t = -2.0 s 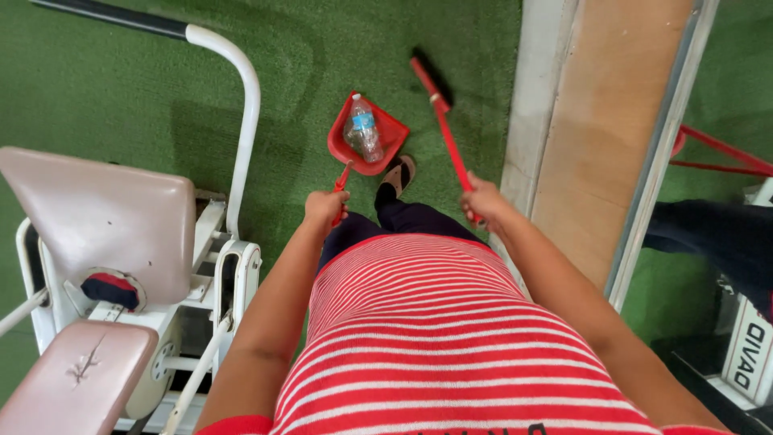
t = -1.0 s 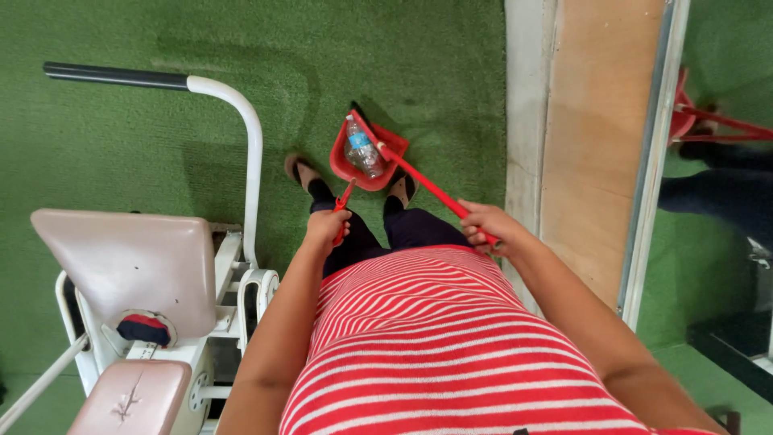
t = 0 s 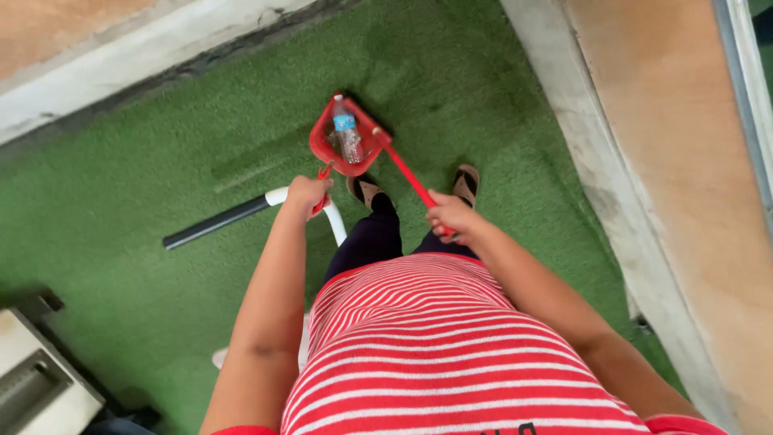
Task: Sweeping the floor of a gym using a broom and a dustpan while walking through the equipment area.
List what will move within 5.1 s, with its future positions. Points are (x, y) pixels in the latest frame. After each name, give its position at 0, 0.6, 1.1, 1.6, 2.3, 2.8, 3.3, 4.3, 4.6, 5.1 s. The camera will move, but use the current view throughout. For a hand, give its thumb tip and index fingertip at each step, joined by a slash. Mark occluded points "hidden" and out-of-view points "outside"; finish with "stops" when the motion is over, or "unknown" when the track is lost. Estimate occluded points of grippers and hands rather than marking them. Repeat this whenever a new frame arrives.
red broom: (401, 164) (414, 107) (395, 74) (373, 72) outside (334, 89) (340, 109) (253, 108) (255, 121) (305, 133)
red long-handled dustpan: (345, 143) (335, 140) (315, 129) (314, 112) (315, 110) (320, 139) (369, 184) (369, 177) (362, 170) (358, 173)
left hand: (331, 182)/(325, 194) (316, 188)/(313, 196) (298, 196)/(298, 199) (305, 179)/(305, 187) (318, 190)/(316, 193) (348, 220)/(349, 224) (433, 253)/(434, 252) (439, 184)/(445, 182) (430, 164)/(438, 160) (433, 161)/(437, 160)
right hand: (426, 214)/(424, 189) (422, 161)/(423, 159) (456, 132)/(457, 108) (400, 143)/(398, 117) (452, 34)/(457, 22) (405, 69)/(390, 70) (424, 89)/(397, 69) (270, 91)/(249, 90) (284, 107)/(253, 105) (299, 39)/(287, 58)

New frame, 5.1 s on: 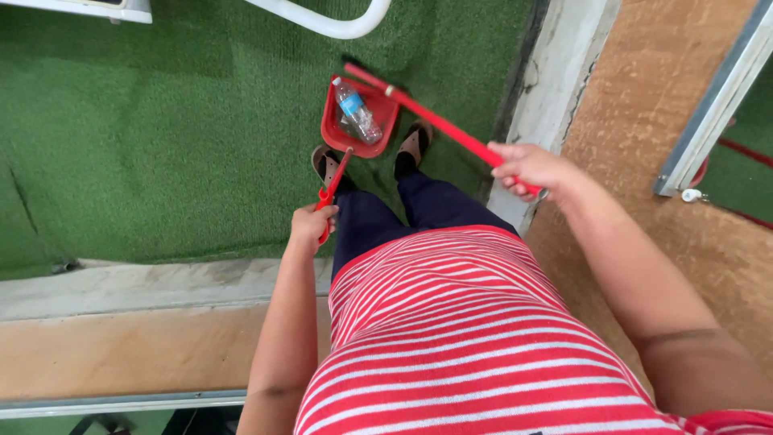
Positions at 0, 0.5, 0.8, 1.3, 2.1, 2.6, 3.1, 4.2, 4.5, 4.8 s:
red broom: (425, 115) (504, 63) (435, 132) (525, 56) (488, 53) outside outside outside outside outside
red long-handled dustpan: (358, 126) (379, 120) (383, 117) (424, 88) (450, 76) (461, 20) outside outside outside outside
left hand: (335, 208)/(334, 210) (348, 188)/(341, 197) (356, 182)/(352, 187) (388, 166)/(379, 176) (412, 157)/(410, 158) (440, 86)/(440, 107) (417, 54)/(415, 70) outside outside outside
right hand: (497, 175)/(491, 143) (496, 114)/(508, 95) (467, 200)/(471, 169) (515, 122)/(524, 102) (483, 139)/(495, 106) (495, 6)/(490, 1) (475, 75)/(474, 57) outside outside outside

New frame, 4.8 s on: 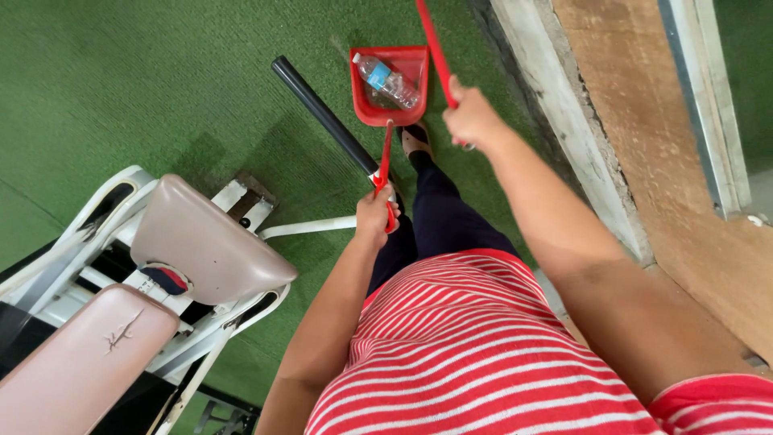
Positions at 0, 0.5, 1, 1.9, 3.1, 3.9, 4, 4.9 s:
red broom: (437, 51) (448, 128) (452, 153) (487, 201) (449, 169) (395, 31) (395, 24) outside
red long-handled dustpan: (389, 93) (394, 103) (411, 124) (434, 129) (412, 123) (351, 48) (350, 45) outside
left hand: (388, 186)/(391, 191) (387, 198)/(388, 201) (395, 176)/(391, 185) (393, 169)/(385, 177) (372, 172)/(367, 180) (343, 135)/(350, 141) (345, 129)/(350, 136) (306, 86)/(309, 93)
right hand: (449, 115)/(456, 75) (483, 229)/(485, 190) (450, 214)/(457, 191) (480, 274)/(489, 247) (425, 207)/(438, 187) (385, 42)/(380, 34) (381, 27)/(381, 31) (460, 27)/outside

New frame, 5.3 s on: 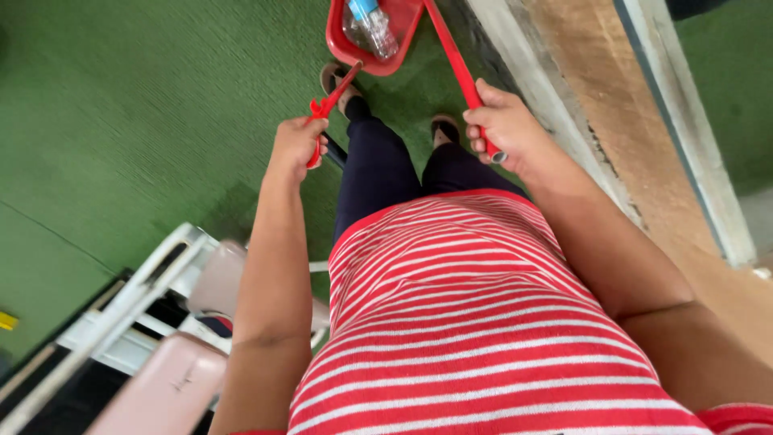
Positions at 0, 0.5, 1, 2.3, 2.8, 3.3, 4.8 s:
red broom: (460, 70) (420, 51) (415, 48) outside outside (296, 19) outside
red long-handled dustpan: (371, 39) (327, 2) outside outside outside outside outside
left hand: (325, 121)/(325, 127) (261, 74)/(262, 78) (227, 43)/(228, 50) outside outside outside outside
right hand: (465, 113)/(465, 88) (412, 105)/(434, 76) (406, 111)/(433, 84) (247, 72)/(287, 51) (205, 91)/(247, 64) (275, 106)/(312, 92) (23, 86)/(78, 63)

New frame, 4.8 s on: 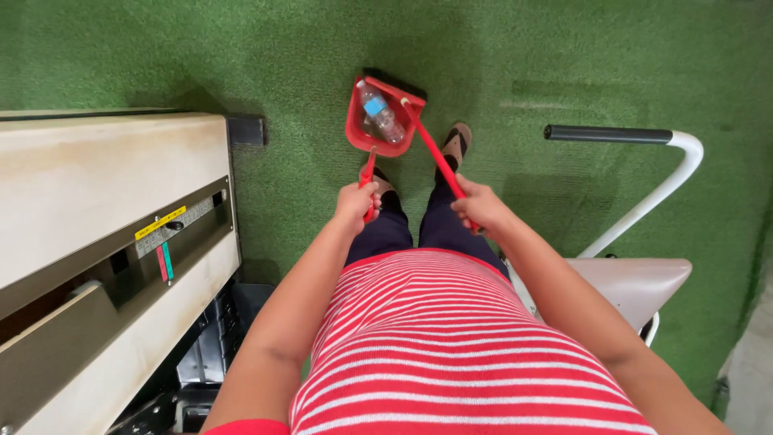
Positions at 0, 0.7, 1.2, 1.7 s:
red broom: (425, 135) (395, 82) (393, 86) outside
red long-handled dustpan: (380, 123) (346, 134) (345, 106) (346, 74)
left hand: (375, 183)/(376, 190) (350, 188)/(352, 195) (333, 193)/(336, 198) (358, 132)/(362, 144)
right hand: (454, 206)/(456, 174) (416, 163)/(419, 127) (446, 151)/(439, 114) (430, 88)/(419, 64)

